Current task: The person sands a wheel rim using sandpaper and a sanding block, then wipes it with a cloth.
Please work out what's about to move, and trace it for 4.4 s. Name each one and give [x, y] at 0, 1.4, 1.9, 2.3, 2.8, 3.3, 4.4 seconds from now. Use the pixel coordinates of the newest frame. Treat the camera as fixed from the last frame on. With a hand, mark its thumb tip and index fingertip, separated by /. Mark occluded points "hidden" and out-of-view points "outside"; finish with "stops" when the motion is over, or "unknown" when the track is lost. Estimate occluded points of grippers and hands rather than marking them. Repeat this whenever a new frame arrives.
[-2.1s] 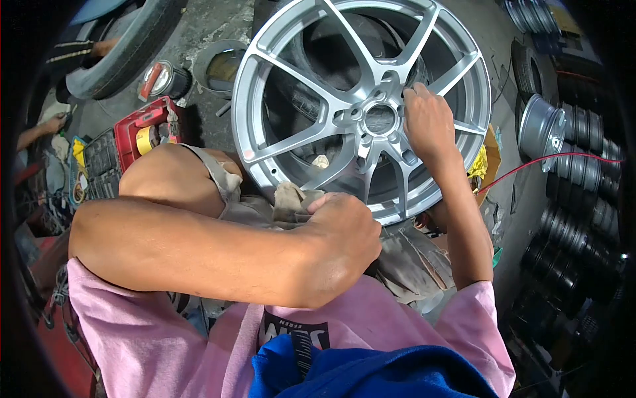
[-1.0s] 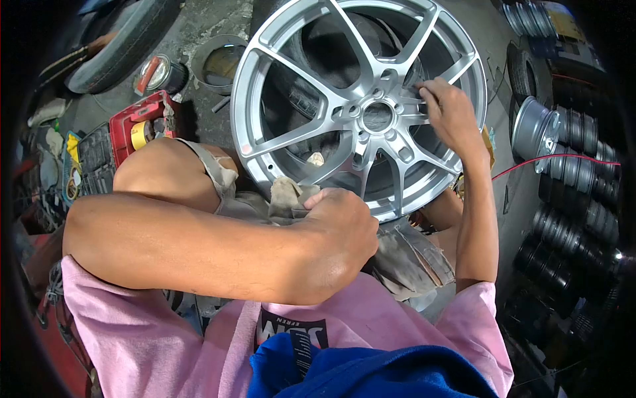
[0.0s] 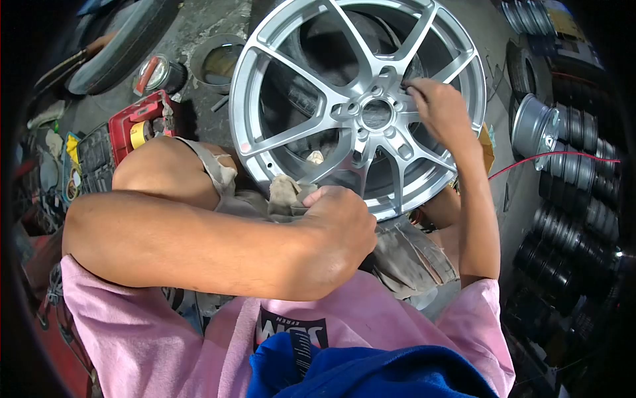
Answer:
beige wiping cloth: [289, 196] [287, 193] [288, 192] [289, 194] [291, 183] [290, 182] [284, 186]
left hand: [317, 258]/[330, 241] [320, 239]/[322, 233] [321, 240]/[324, 234] [323, 238]/[325, 233] [330, 228]/[330, 223] [325, 230]/[328, 224] [323, 236]/[322, 231]
right hand: [413, 93]/[411, 87] [405, 96]/[402, 89] [404, 100]/[402, 90] [407, 104]/[401, 95] [408, 94]/[405, 86] [407, 89]/[404, 89] [417, 91]/[406, 104]

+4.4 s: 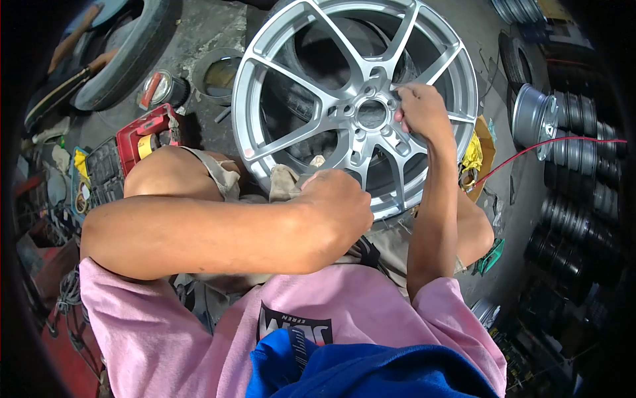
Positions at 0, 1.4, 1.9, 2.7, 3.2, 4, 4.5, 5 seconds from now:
beige wiping cloth: [285, 183] [384, 154] [380, 137] [382, 139] [310, 150] [290, 155] [296, 158] [304, 161]
small dark sandpaper piece: [396, 92] [454, 166] [450, 164] [443, 170] [425, 148] [399, 98] [397, 93] [398, 87]
left hand: [324, 228]/[323, 224] [371, 166]/[377, 143] [390, 125]/[395, 83] [383, 130]/[382, 115] [359, 187]/[368, 172] [347, 196]/[352, 181] [348, 202]/[355, 185] [354, 202]/[363, 188]
right hand: [406, 88]/[397, 101] [458, 174]/[449, 164] [453, 169]/[449, 163] [438, 163]/[437, 165] [419, 146]/[420, 152] [397, 97]/[400, 89] [400, 101]/[399, 93] [399, 97]/[398, 87]

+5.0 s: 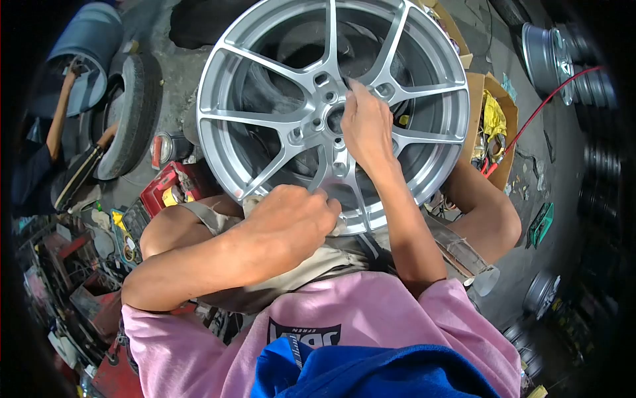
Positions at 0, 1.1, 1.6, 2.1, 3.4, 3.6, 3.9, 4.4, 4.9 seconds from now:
beige wiping cloth: [253, 205] [236, 214] [235, 218] [239, 214] [371, 83] [369, 85] [371, 96] [203, 7] [367, 95]
small dark sandpaper piece: [349, 85] [350, 80] [368, 77] [349, 84] [489, 148] [484, 156] [486, 158] [476, 149] [471, 133]
left hand: [313, 230]/[323, 213] [294, 236]/[299, 225] [291, 243]/[299, 231] [293, 235]/[294, 230] [355, 110]/[352, 79] [348, 100]/[354, 82] [338, 110]/[361, 90] [221, 7]/outside [355, 135]/[366, 97]
right hand: [352, 95]/[352, 83] [350, 100]/[351, 103] [370, 84]/[371, 85] [362, 92]/[357, 88] [495, 159]/[489, 149] [492, 164]/[487, 154] [491, 167]/[487, 157] [480, 156]/[478, 150] [470, 137]/[470, 135]

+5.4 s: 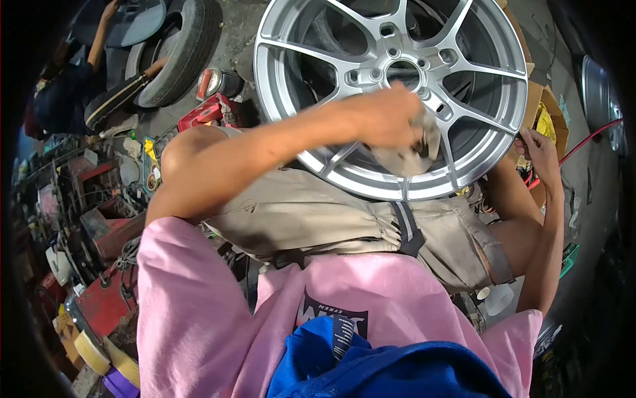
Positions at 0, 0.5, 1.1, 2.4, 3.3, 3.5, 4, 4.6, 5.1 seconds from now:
silver alloy wheel rim: [394, 80] [396, 82] [397, 70] [393, 20] [389, 23] [388, 24] [391, 29] stops
beige wiping cloth: [409, 145] [259, 33] [237, 47] [249, 11] [247, 22] [247, 20] [237, 60] [296, 152] hidden
left hand: [414, 127]/[413, 120] [277, 8]/[264, 11] [272, 8]/[259, 22] outside/[247, 1] [252, 7]/[241, 11] [252, 9]/[245, 9] [245, 39]/[231, 43] [297, 135]/[277, 131] [390, 118]/[381, 104]
right hand: [523, 130]/[519, 140] [515, 116]/[509, 130] [529, 79]/[532, 92] [523, 136]/[527, 149] [246, 99]/[239, 67] [255, 102]/[246, 71] [244, 113]/[249, 90] [315, 162]/[324, 156] [469, 165]/[477, 163]

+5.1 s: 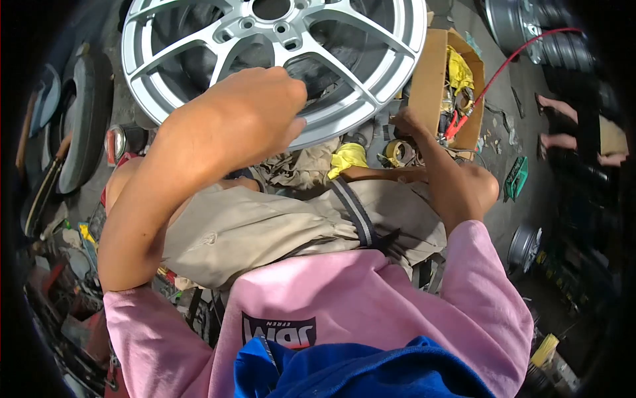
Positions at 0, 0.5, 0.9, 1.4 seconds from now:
left hand: [290, 126]/[278, 113] [306, 123]/[296, 105] [300, 133]/[291, 117] [314, 128]/[300, 113]
right hand: [391, 128]/[397, 124] [390, 118]/[393, 120] [393, 103]/[394, 102] [393, 96]/[396, 92]

